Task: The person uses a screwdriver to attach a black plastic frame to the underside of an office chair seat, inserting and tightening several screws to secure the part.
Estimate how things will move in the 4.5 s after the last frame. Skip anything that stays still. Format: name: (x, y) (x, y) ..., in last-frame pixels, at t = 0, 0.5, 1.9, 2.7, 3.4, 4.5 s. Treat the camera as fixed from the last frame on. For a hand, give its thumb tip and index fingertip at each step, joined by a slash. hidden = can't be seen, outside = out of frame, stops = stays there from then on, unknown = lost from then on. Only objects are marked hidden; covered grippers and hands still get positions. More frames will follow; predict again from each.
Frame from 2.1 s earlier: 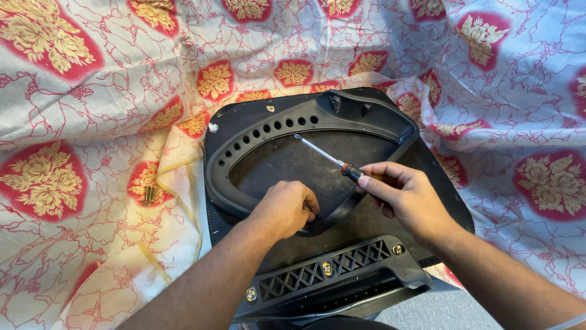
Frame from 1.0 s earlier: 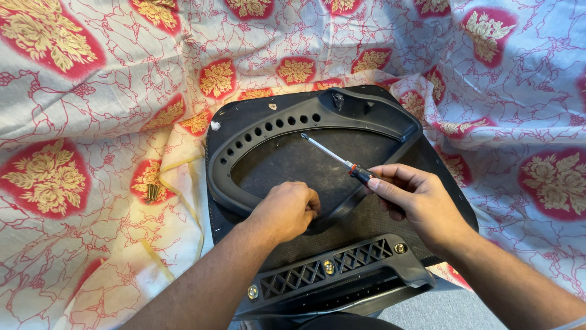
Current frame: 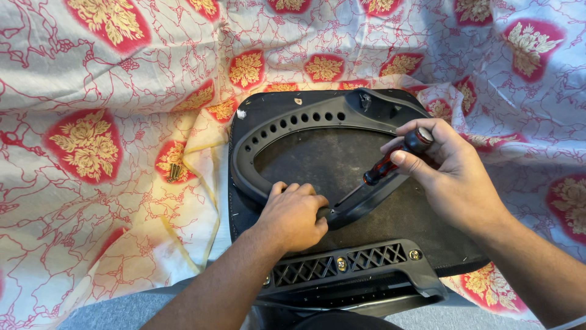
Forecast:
red and black screwdriver: (380, 171) (379, 173) (373, 177) (369, 181) stops
left hand: (323, 224)/(325, 205) (324, 231)/(326, 208) (333, 234)/(326, 206) stops
right hand: (398, 155)/(399, 133) (396, 159)/(397, 140) (389, 176)/(396, 127) (373, 180)/(378, 139) stops

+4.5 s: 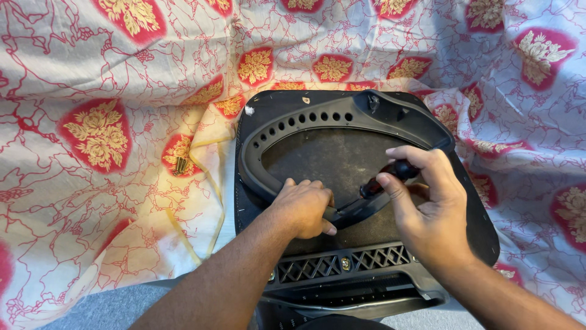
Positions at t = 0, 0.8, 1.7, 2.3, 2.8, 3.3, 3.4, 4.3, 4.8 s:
red and black screwdriver: (376, 184) (367, 177) (368, 176) (367, 179) (370, 179) (364, 182) (362, 183) (365, 179) (442, 169)
right hand: (379, 180)/(387, 145) (370, 174)/(379, 137) (379, 171)/(380, 143) (384, 184)/(369, 143) (375, 174)/(386, 145) (380, 186)/(366, 154) (377, 188)/(369, 157) (373, 178)/(369, 147) (469, 173)/(496, 140)

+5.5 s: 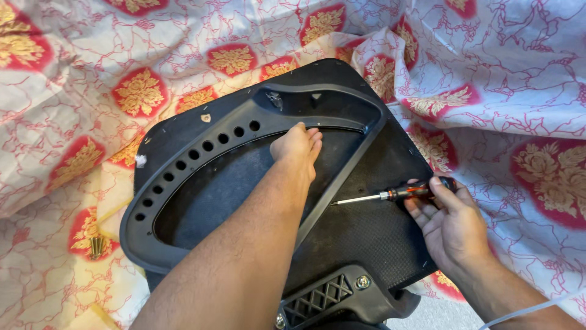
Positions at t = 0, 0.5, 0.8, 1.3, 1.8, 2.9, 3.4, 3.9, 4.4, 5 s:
red and black screwdriver: (396, 193) (398, 190) (394, 189) (406, 180) (408, 181) (397, 182) (395, 187) (393, 191) stops
left hand: (302, 124)/(309, 129) (299, 124)/(305, 128) (275, 140)/(280, 140) (46, 287)/(47, 287) (87, 268)/(80, 265) (77, 263)/(68, 262) (193, 273)/(191, 265) (196, 269)/(196, 262) (189, 262)/(193, 261) (198, 270)/(199, 256)
right hand: (439, 180)/(436, 179) (438, 176)/(435, 175) (434, 173)/(432, 175) (444, 166)/(438, 171) (446, 166)/(440, 171) (436, 169)/(432, 171) (435, 177)/(433, 176) (432, 184)/(432, 180) stops

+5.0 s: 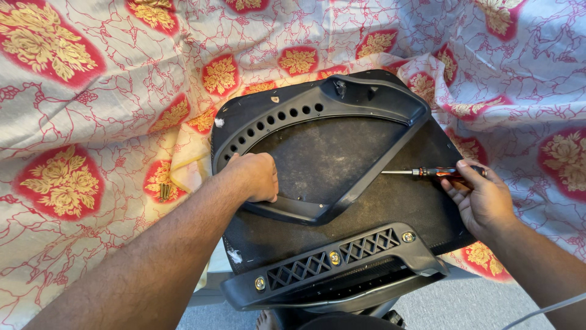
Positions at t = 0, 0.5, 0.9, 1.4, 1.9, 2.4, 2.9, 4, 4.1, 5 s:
red and black screwdriver: (428, 172) (431, 171) (477, 93) (309, 146) (304, 146) (300, 148) (271, 147) (262, 156) (254, 158) (272, 157)
left hand: (273, 200)/(272, 192) (266, 194)/(270, 193) (268, 198)/(274, 191) (283, 217)/(271, 195) stops
right hand: (464, 164)/(462, 164) (468, 161)/(464, 163) (538, 75)/(535, 70) (324, 128)/(320, 117) (319, 126)/(315, 115) (308, 127)/(310, 111) (270, 133)/(261, 101) (257, 146)/(243, 100) (254, 151)/(229, 103) (267, 143)/(252, 88)

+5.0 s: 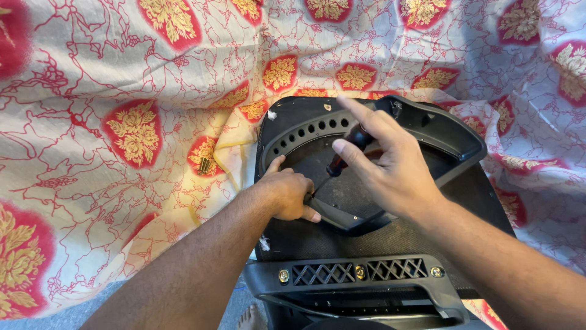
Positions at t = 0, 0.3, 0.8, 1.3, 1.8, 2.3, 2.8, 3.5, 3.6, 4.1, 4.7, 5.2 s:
red and black screwdriver: (339, 162) (336, 162) (336, 161) (336, 162) (341, 161) (331, 166) (334, 161) (341, 161) (353, 168) (438, 203) (436, 222) (427, 199)
black plastic armrest frame: (365, 127) (364, 127) (365, 128) (365, 127) (365, 127) (363, 128) (364, 125) (361, 127) (355, 130) (367, 129) (354, 148) (338, 147)
left hand: (318, 223)/(308, 194) (318, 222)/(308, 193) (318, 221)/(308, 193) (317, 222)/(307, 193) (318, 222)/(308, 192) (317, 222)/(306, 195) (317, 221)/(307, 193) (324, 225)/(310, 198) (342, 236)/(320, 208) (403, 249)/(369, 232) (391, 246)/(365, 227) (396, 227)/(364, 210)
right hand: (338, 148)/(341, 95) (342, 156)/(346, 105) (342, 148)/(342, 90) (339, 153)/(334, 98) (348, 148)/(351, 108) (339, 162)/(340, 121) (342, 157)/(342, 116) (349, 155)/(344, 118) (358, 159)/(356, 121) (447, 198)/(454, 185) (441, 233)/(436, 218) (430, 207)/(425, 195)

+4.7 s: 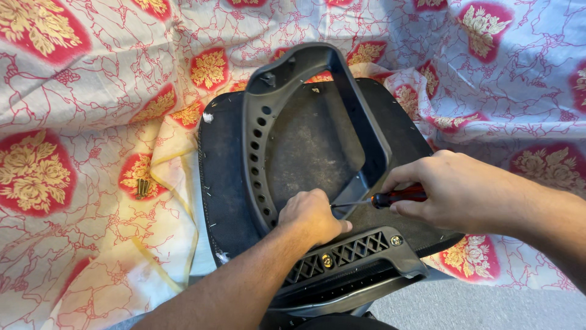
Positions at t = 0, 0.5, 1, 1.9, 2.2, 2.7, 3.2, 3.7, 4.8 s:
red and black screwdriver: (385, 199) (373, 178) (378, 178) (387, 185) (378, 189) (376, 211) (380, 211) (376, 208) (362, 220)
black plastic armrest frame: (298, 138) (281, 140) (284, 140) (295, 118) (321, 73) (391, 102) (363, 115) (343, 117) (347, 113)
left hand: (350, 229)/(324, 215) (351, 210)/(320, 199) (269, 176)/(234, 170) (274, 158)/(253, 154) (305, 166)/(278, 135) (340, 218)/(325, 164) (294, 160)/(306, 203) (303, 189)/(298, 190) (302, 205)/(304, 190)
right hand: (391, 210)/(384, 195) (376, 187)/(371, 174) (384, 186)/(378, 173) (389, 194)/(390, 181) (384, 198)/(387, 189) (383, 221)/(383, 214) (381, 221)/(383, 210) (381, 224)/(378, 202) (367, 214)/(358, 231)

